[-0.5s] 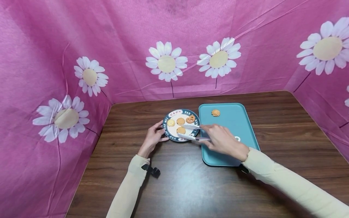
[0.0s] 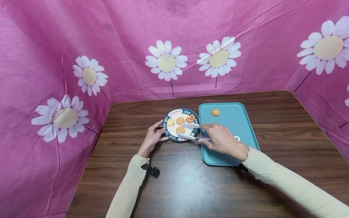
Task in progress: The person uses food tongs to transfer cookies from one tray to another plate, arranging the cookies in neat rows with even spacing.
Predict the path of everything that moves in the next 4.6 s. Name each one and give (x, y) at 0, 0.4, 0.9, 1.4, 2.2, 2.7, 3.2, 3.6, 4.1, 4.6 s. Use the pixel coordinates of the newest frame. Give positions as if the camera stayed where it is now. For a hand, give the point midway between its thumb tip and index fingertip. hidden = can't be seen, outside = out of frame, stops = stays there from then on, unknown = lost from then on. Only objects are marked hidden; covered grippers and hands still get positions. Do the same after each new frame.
white food tongs: (203, 133) (206, 130) (216, 127) (226, 124) (233, 119) (235, 120) (238, 121) (238, 121) (238, 120) (234, 121)
right hand: (203, 135) (206, 131) (217, 128) (228, 123) (235, 120) (238, 120) (241, 121) (241, 121) (240, 120) (236, 120)

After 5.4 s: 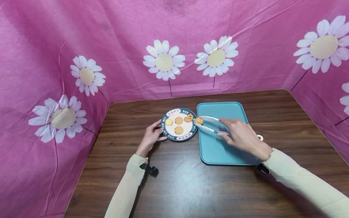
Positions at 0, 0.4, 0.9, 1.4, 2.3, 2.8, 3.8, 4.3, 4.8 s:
white food tongs: (222, 128) (218, 130) (214, 129) (212, 128) (213, 126) (224, 123) (256, 120) (267, 121) (278, 123)
round swirl cookie: (199, 121) (194, 124) (191, 126) stops
right hand: (223, 128) (218, 130) (215, 131) (212, 130) (213, 129) (224, 124) (258, 121) (272, 125) (283, 128)

